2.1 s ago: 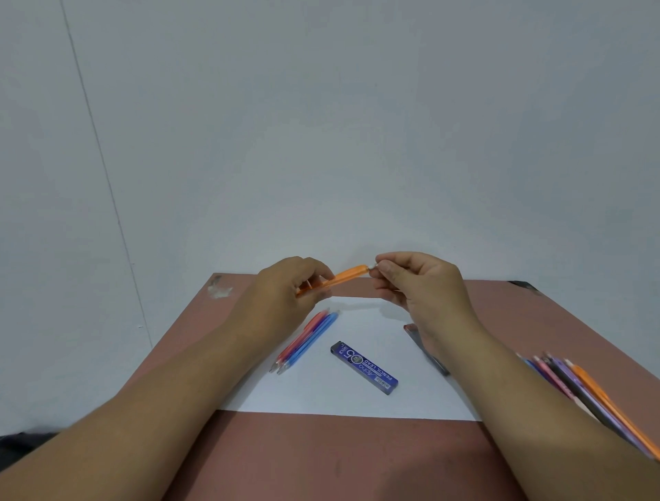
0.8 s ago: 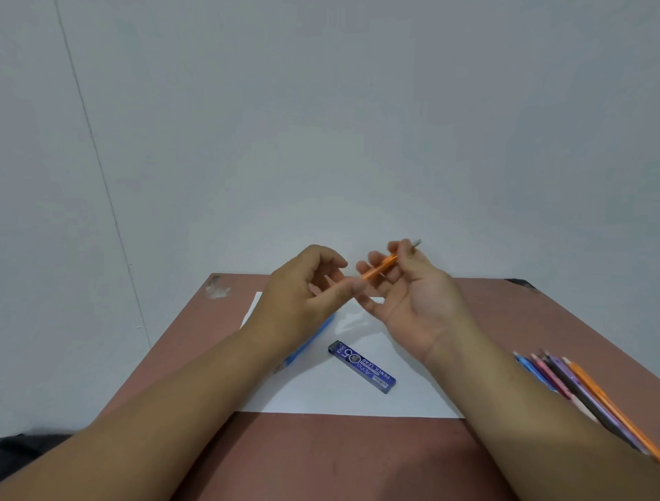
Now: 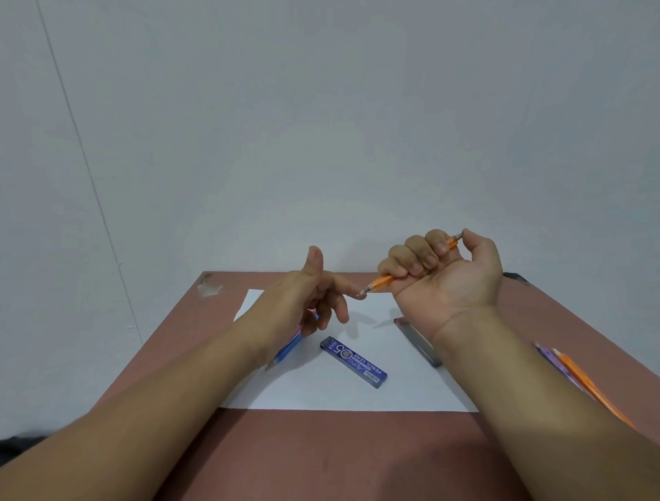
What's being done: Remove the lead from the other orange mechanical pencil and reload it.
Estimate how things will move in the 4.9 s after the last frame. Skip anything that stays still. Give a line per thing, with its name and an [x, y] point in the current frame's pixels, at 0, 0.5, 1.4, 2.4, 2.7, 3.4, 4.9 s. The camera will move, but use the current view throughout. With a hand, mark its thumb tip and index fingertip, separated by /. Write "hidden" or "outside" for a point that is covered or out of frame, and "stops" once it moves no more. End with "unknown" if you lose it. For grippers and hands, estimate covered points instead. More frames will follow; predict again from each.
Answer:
left hand: [316, 244]/[364, 292] [313, 244]/[363, 294] [314, 244]/[364, 294] [318, 249]/[355, 283] [319, 256]/[343, 282] [323, 263]/[345, 290] [350, 299]/[339, 291]

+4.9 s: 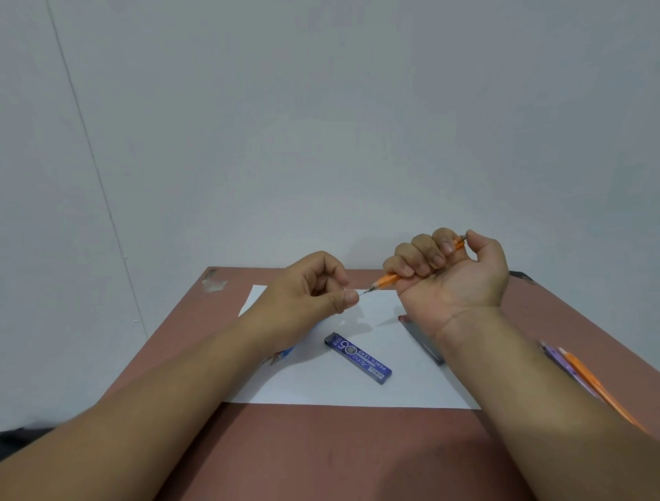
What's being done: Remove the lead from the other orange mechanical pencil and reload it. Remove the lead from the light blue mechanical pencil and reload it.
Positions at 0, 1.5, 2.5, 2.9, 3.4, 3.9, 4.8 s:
orange mechanical pencil: [417, 264] [569, 294] [603, 367] [616, 396] stops
light blue mechanical pencil: [283, 354] [283, 354] [283, 354] [283, 354] [283, 354] [344, 296] [320, 280]
left hand: [355, 295]/[344, 287] [523, 447]/[527, 354] [399, 330]/[397, 302] [306, 284]/[307, 301] [303, 282]/[301, 303] [338, 288]/[334, 296] [318, 281]/[321, 287]
right hand: [458, 234]/[449, 256] [565, 292]/[554, 304] [548, 340]/[564, 369] [384, 298]/[375, 312] [335, 305]/[323, 306] [370, 285]/[365, 293] [378, 269]/[372, 268]

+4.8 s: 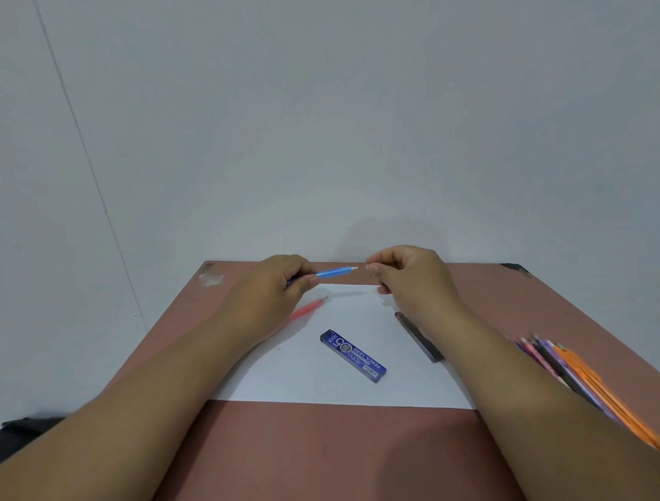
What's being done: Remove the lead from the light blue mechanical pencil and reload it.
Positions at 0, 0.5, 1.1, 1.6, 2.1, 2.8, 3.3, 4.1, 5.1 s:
light blue mechanical pencil: [315, 276] [310, 277] [313, 279] [312, 279] [310, 279] [314, 279] [340, 273] [344, 291] [363, 293]
blue-labelled lead refill case: [353, 355] [353, 355] [353, 355] [353, 355] [353, 355] [353, 355] [353, 355] [353, 355] [351, 297]
small clear pencil cap: [369, 267] [367, 291] hidden hidden [371, 302] stops
tiny pencil eraser: hidden hidden [355, 275] [357, 275] [380, 298] [378, 306] stops
left hand: [314, 276]/[317, 282] [310, 276]/[312, 282] [312, 279]/[316, 281] [311, 279]/[315, 281] [309, 277]/[312, 282] [312, 279]/[318, 278] [311, 282]/[310, 265] [310, 286]/[311, 290] [321, 268]/[333, 267]
right hand: [374, 264]/[368, 262] [377, 290]/[361, 287] [359, 276]/[357, 281] [364, 273]/[363, 280] [390, 291]/[383, 300] [364, 280]/[362, 266] [383, 268]/[373, 265] [392, 287]/[379, 287] [336, 287]/[352, 296]

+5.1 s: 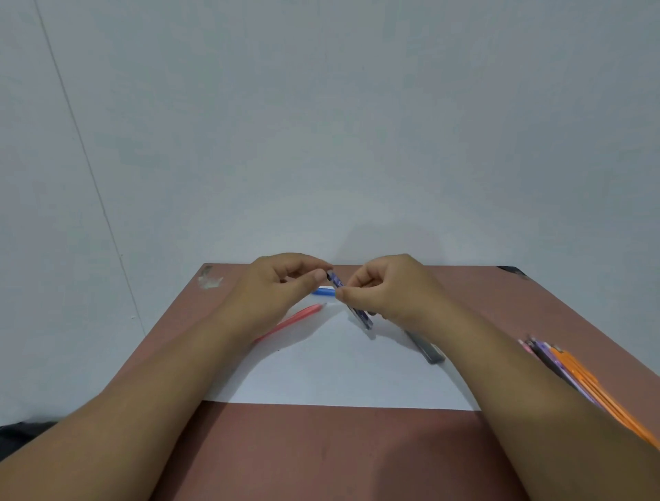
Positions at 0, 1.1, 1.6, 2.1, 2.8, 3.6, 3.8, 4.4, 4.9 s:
blue-labelled lead refill case: [350, 300] [353, 266] [363, 253] [362, 269] [361, 263] [361, 268] [360, 264] stops
left hand: [320, 271]/[332, 269] [320, 251]/[318, 263] [303, 242]/[331, 277] [296, 235]/[343, 281] stops
right hand: [335, 289]/[351, 298] [352, 263]/[337, 251] [390, 256]/[340, 217] [381, 271]/[330, 253] [381, 268]/[342, 202] [386, 274]/[334, 252] [381, 267]/[343, 197] [377, 268]/[346, 196] [380, 264]/[351, 190]

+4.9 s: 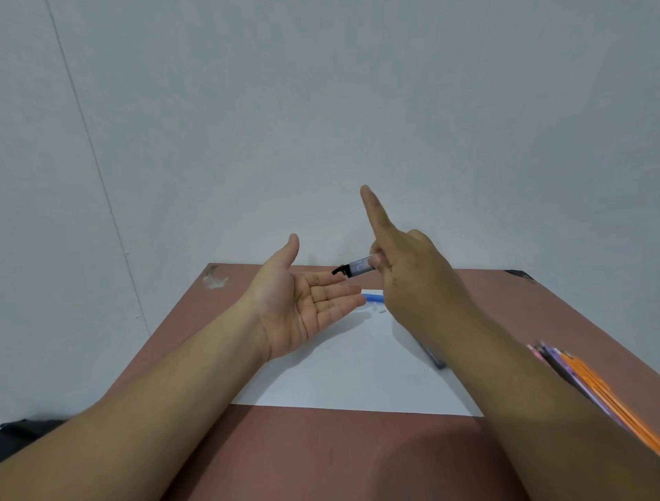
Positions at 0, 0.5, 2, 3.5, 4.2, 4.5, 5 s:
blue-labelled lead refill case: [368, 264] [367, 265] [361, 274] [418, 268] [401, 273] [408, 274] [408, 274]
thin pencil lead: hidden hidden hidden [374, 254] [337, 261] [320, 262] [315, 268]
left hand: [302, 234]/[347, 286] [304, 235]/[347, 287] [299, 239]/[349, 287] [335, 268]/[335, 275] [316, 259]/[316, 265] [299, 257]/[302, 264] [299, 265]/[302, 273]
right hand: [388, 266]/[360, 191] [384, 268]/[355, 198] [384, 274]/[340, 241] [430, 264]/[412, 250] [414, 268]/[397, 250] [408, 274]/[402, 234] [407, 276]/[392, 231]

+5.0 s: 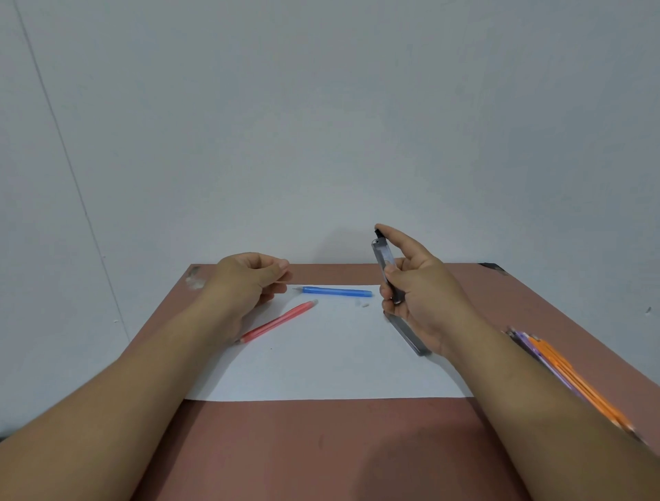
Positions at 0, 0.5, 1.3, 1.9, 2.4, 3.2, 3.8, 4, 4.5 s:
light blue mechanical pencil: [333, 291] [333, 291] [333, 291] [333, 291] [333, 291] [327, 274] [332, 245] [328, 245] [324, 243]
blue-labelled lead refill case: [389, 268] [414, 247] [348, 327] [359, 351] stops
thin pencil lead: [299, 265] [299, 266] [291, 263] [340, 274] [365, 260] [401, 241] [387, 228] [381, 229] [369, 238]
left hand: [284, 263]/[287, 270] [284, 264]/[287, 271] [277, 258]/[277, 264] [331, 274]/[329, 277] [322, 273]/[324, 276] [309, 277]/[314, 280] [310, 257]/[319, 254] [312, 256]/[322, 249] [313, 254]/[324, 247]
right hand: [388, 270]/[373, 227] [407, 253]/[416, 204] [350, 320]/[312, 315] [345, 282]/[340, 277] [357, 272]/[353, 276] [390, 248]/[382, 256] [371, 242]/[369, 234] [370, 242]/[364, 236] [357, 249]/[354, 238]

